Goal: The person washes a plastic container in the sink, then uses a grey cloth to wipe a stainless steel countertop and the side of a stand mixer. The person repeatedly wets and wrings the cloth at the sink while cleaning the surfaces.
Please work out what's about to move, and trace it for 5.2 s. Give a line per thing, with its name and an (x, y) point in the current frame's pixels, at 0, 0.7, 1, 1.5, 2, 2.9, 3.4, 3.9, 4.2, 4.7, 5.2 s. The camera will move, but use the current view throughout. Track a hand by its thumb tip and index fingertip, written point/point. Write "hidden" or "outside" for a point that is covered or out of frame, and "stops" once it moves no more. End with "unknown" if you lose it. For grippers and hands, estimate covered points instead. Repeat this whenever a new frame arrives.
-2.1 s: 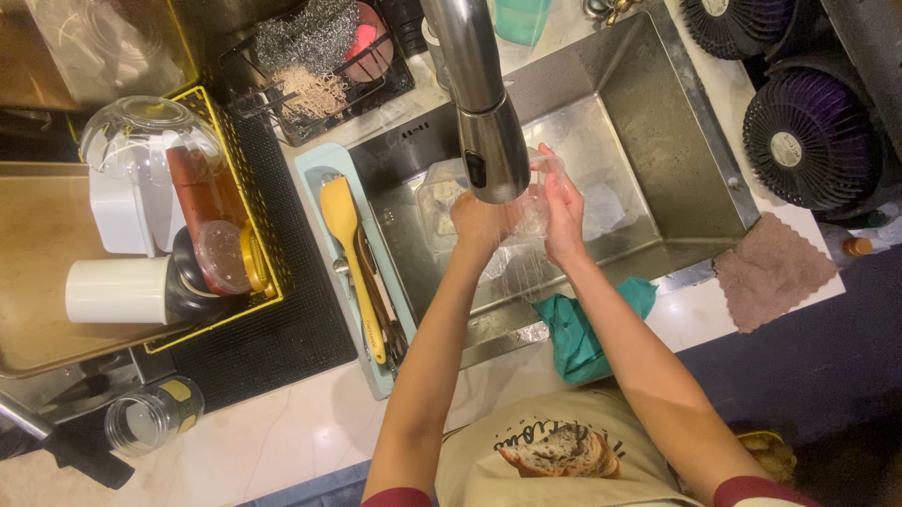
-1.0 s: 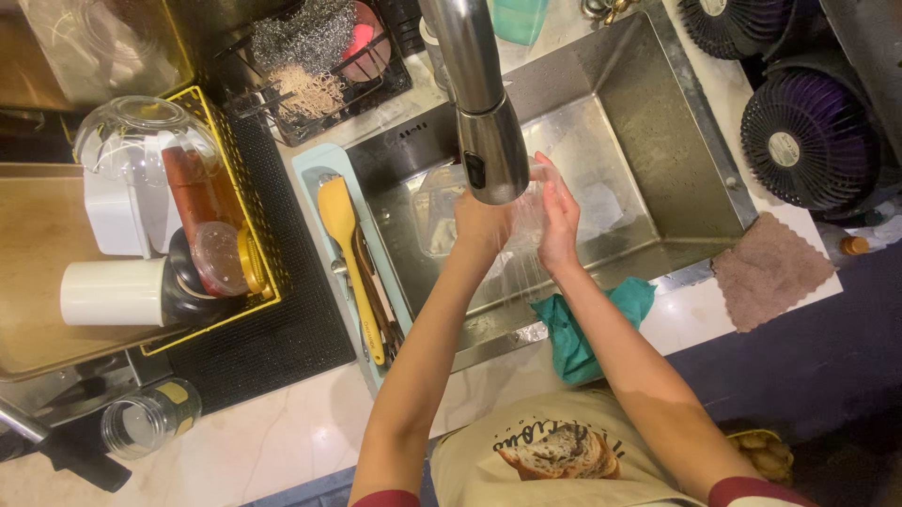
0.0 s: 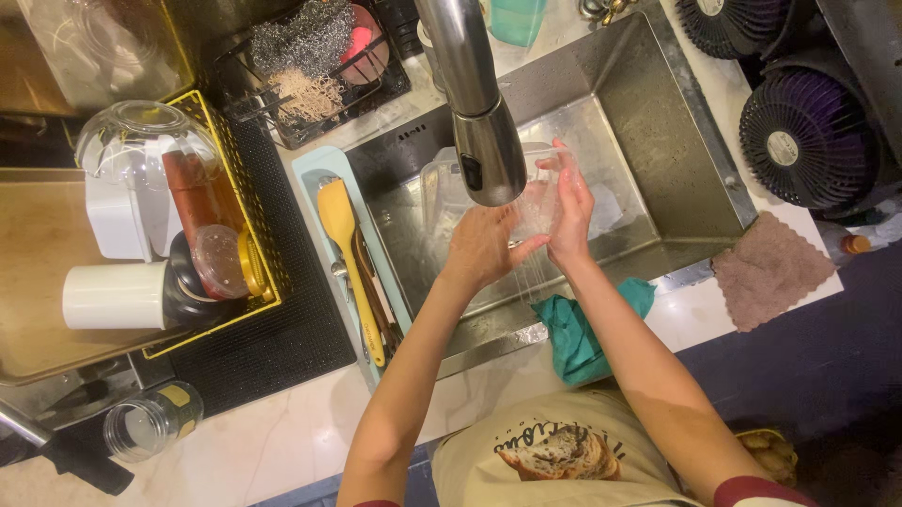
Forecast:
clear plastic container: (496, 201) (496, 202) (496, 202) (552, 184) (558, 201) (567, 181) (525, 189) stops
dark red scrubbing cloth: hidden hidden hidden (459, 167) (459, 167) (515, 192) (547, 205) (530, 206) (523, 203) (541, 200) (535, 205)
left hand: (545, 243)/(520, 215) (542, 246)/(512, 220) (529, 250)/(507, 222) (505, 235)/(511, 224) (453, 190)/(449, 177) (513, 211)/(508, 190) (538, 215)/(548, 210) (527, 202)/(522, 205) (525, 206)/(526, 201) (533, 217)/(543, 197) (526, 217)/(530, 203)
right hand: (566, 172)/(556, 144) (564, 171)/(551, 145) (567, 171)/(550, 146) (535, 195)/(556, 153) (587, 185)/(612, 161) (613, 187)/(637, 164) (566, 170)/(560, 147) (573, 174)/(562, 155) stops

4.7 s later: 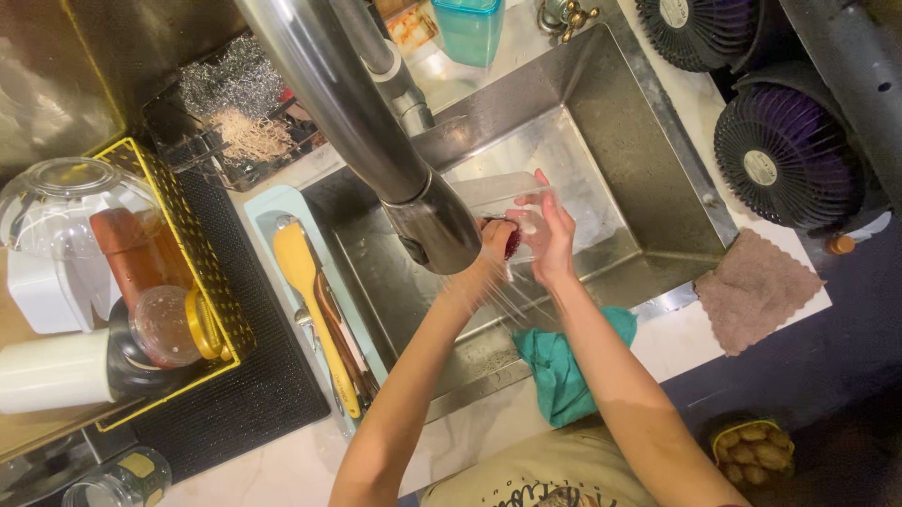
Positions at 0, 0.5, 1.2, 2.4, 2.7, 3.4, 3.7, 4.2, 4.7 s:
clear plastic container: (496, 217) (493, 219) (491, 224) (484, 243) (495, 233) (515, 231) (505, 248) (446, 265) (468, 234)
dark red scrubbing cloth: (507, 239) (502, 244) (513, 217) (382, 318) stops
left hand: (504, 248)/(513, 227) (498, 247)/(501, 233) (522, 223)/(517, 194) (453, 226)/(466, 226) (434, 225)/(461, 213) (458, 234)/(481, 245) (442, 265)/(426, 236) (398, 305)/(355, 255) (404, 259)/(384, 223)
right hand: (548, 196)/(537, 177) (545, 195)/(532, 175) (542, 199)/(521, 177) (490, 300)/(465, 254) (511, 283)/(505, 229) (540, 250)/(559, 196) (558, 228)/(538, 230) (483, 243)/(483, 233) (510, 199)/(517, 187)

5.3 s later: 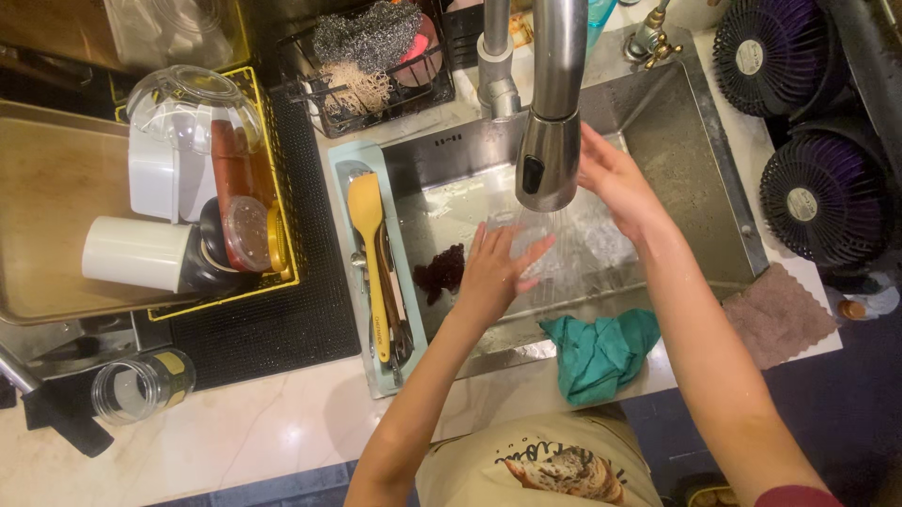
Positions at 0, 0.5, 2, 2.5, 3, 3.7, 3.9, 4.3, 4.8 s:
clear plastic container: (514, 239) (455, 222) (472, 222) (472, 222) hidden hidden hidden hidden hidden
left hand: (537, 281)/(554, 234) (489, 264)/(470, 206) (548, 303)/(550, 281) (563, 334)/(571, 317) outside outside outside/(841, 497) (898, 505)/outside outside
right hand: (579, 153)/(575, 124) (566, 66)/(552, 48) (557, 268)/(542, 257) (673, 356)/(667, 323) outside outside outside outside outside

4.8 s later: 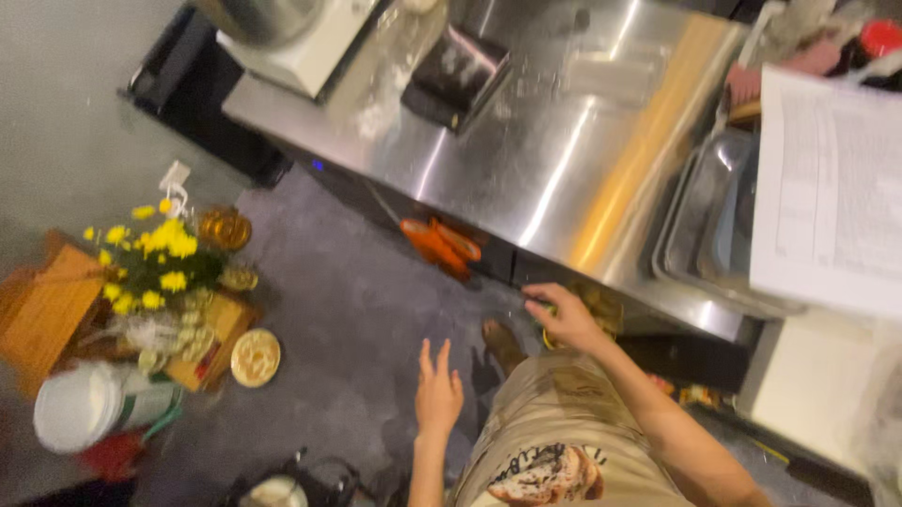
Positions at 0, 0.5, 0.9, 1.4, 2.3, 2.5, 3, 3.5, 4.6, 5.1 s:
clear rectangular plastic lid: (613, 75) (613, 70) (614, 78) (608, 82) (553, 393) (541, 480) (548, 398) (568, 209) (685, 69) (683, 76)
left hand: (456, 373)/(444, 339) (385, 282)/(378, 262) (355, 183)/(363, 165) (365, 111)/(383, 98) (500, 310)/(526, 315) (511, 401)/(531, 405) (501, 379)/(535, 363) (531, 197)/(544, 201) (657, 87)/(650, 97) outside
right hand: (533, 305)/(531, 291) (596, 81)/(596, 95) (605, 95)/(592, 106) (601, 111)/(589, 119) (542, 432)/(530, 436) outside (543, 447)/(538, 457) (579, 245)/(571, 255) (635, 163)/(643, 158) (547, 127)/(554, 120)

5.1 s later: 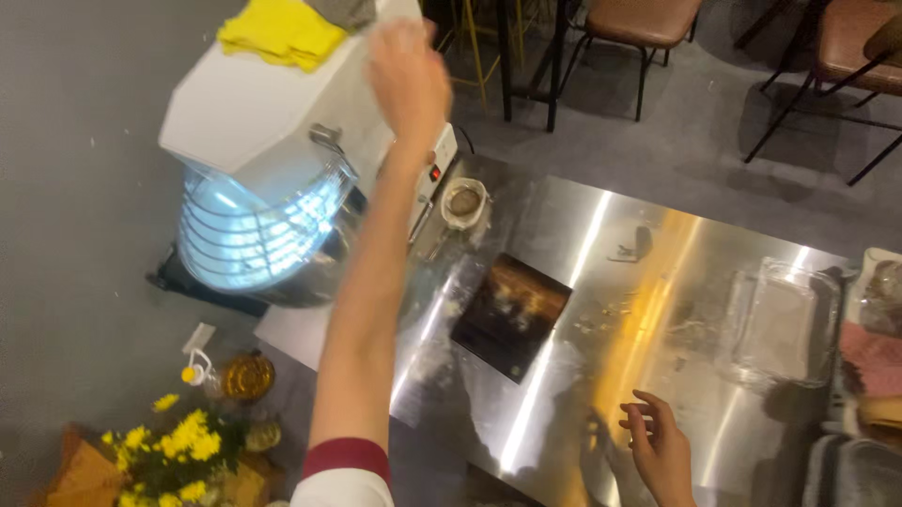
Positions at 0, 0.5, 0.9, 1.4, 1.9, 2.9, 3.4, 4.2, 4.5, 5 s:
grey cloth: (345, 11) (423, 251) outside outside (221, 459) (226, 346) (231, 334) (233, 333) (222, 329) (211, 421)
left hand: (432, 55)/(423, 22) (376, 13)/(374, 12) (508, 456)/(516, 444) outside (193, 473)/(198, 457) (226, 342)/(231, 296) (232, 335)/(238, 289) (236, 334)/(239, 289) (225, 329)/(230, 283) (223, 399)/(243, 360)
right hand: (632, 413)/(636, 395) (566, 426)/(575, 408) (582, 468)/(617, 440) outside/(464, 493) (389, 351)/(394, 334) (378, 286)/(383, 280) (368, 277)/(380, 264) (306, 284)/(324, 259) (301, 281)/(318, 257) (323, 407)/(340, 382)

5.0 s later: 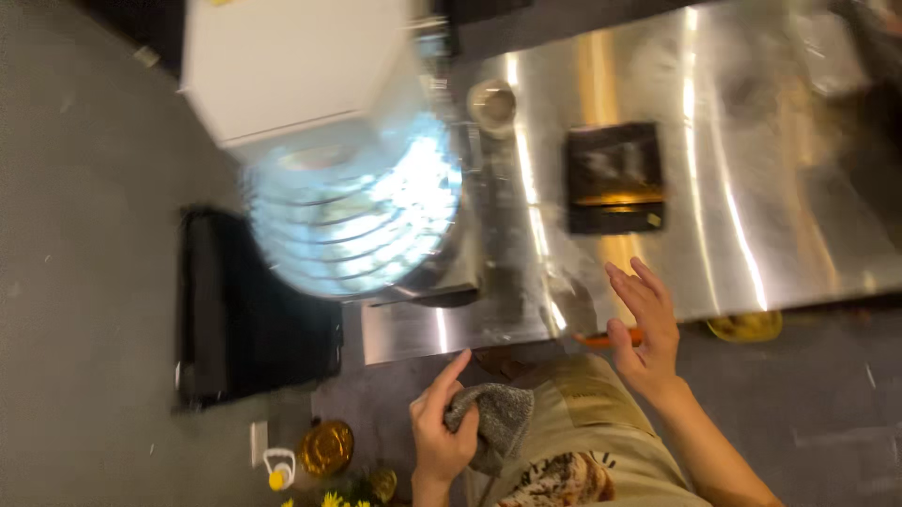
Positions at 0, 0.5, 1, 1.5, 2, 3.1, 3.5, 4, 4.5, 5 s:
grey cloth: (490, 420) (723, 461) outside outside outside outside outside outside outside outside
left hand: (467, 401)/(462, 348) (704, 433)/(712, 416) outside outside outside outside outside outside outside outside
right hand: (609, 315)/(613, 278) outside outside outside unknown

